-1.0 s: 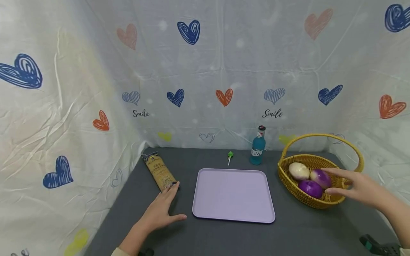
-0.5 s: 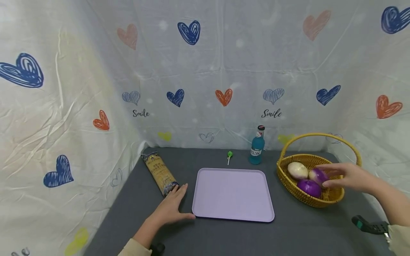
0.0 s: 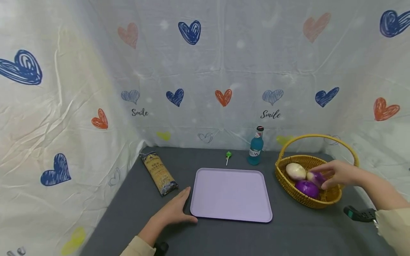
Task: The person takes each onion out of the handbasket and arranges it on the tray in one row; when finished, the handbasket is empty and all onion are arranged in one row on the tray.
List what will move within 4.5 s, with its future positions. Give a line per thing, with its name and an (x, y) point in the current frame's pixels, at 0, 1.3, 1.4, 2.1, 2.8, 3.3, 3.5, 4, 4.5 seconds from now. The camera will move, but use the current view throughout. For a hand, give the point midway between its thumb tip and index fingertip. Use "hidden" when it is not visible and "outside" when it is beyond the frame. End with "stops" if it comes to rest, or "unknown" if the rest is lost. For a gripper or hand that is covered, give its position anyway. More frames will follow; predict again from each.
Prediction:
purple onion: (307, 189) (305, 188) (305, 188) (310, 183) (303, 175) (293, 174) (291, 173) (286, 170) (283, 170)
right hand: (315, 180) (304, 189) (305, 189) (311, 184) (303, 176) (294, 174) (292, 173) (288, 170) (285, 170)

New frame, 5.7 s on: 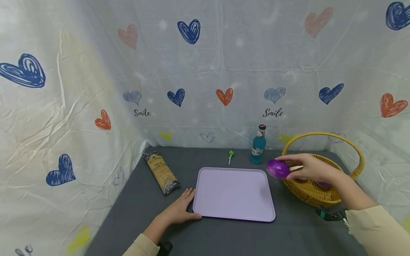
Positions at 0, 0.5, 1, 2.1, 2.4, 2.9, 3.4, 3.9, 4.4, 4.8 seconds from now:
purple onion: (278, 169) (275, 168) (272, 168) (261, 167) (258, 167) (254, 168) (246, 169) (240, 169) (234, 170) (230, 173)
right hand: (280, 169) (277, 168) (274, 168) (263, 167) (260, 167) (256, 168) (248, 169) (242, 170) (236, 171) (230, 173)

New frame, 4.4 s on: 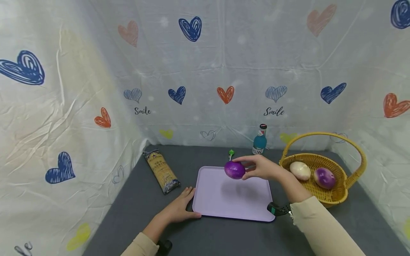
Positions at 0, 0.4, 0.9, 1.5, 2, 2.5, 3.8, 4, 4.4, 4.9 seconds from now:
purple onion: (234, 170) (230, 172) (222, 175) (214, 177) (211, 179) (209, 180) stops
right hand: (236, 171) (230, 173) (223, 176) (214, 178) (210, 180) (207, 182) (215, 175) (217, 173) (223, 171) (231, 168)

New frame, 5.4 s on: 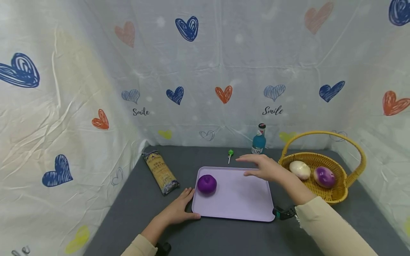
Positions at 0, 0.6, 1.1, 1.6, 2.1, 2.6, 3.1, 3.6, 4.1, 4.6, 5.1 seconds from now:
right hand: (239, 168) (250, 167) (257, 167) (268, 167) (279, 169) (286, 168) (291, 167) (292, 168) (296, 171) stops

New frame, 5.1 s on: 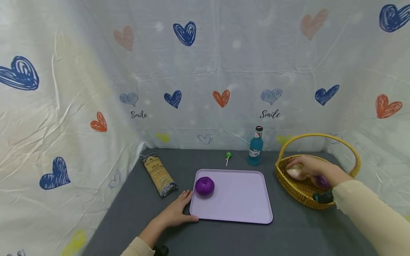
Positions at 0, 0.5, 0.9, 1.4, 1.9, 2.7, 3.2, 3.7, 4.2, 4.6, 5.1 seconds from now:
white and pink onion: (297, 171) (296, 170) (297, 167) (296, 165) (298, 165) (288, 167) (282, 167) (279, 168) (275, 168) (272, 169) (267, 169)
right hand: (292, 174) (292, 171) (292, 168) (291, 165) (293, 165) (283, 168) (278, 169) (274, 169) (270, 170) (267, 170) (263, 170)

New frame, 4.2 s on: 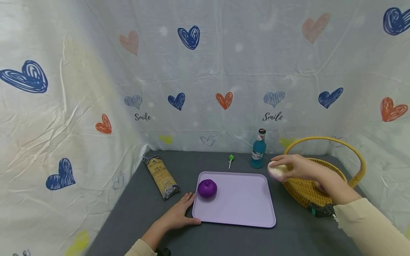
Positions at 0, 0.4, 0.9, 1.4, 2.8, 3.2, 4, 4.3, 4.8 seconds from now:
white and pink onion: (278, 171) (275, 172) (271, 172) (264, 173) (244, 180) (239, 182) (234, 186) stops
right hand: (273, 173) (270, 173) (266, 173) (260, 175) (240, 181) (235, 183) (230, 187) stops

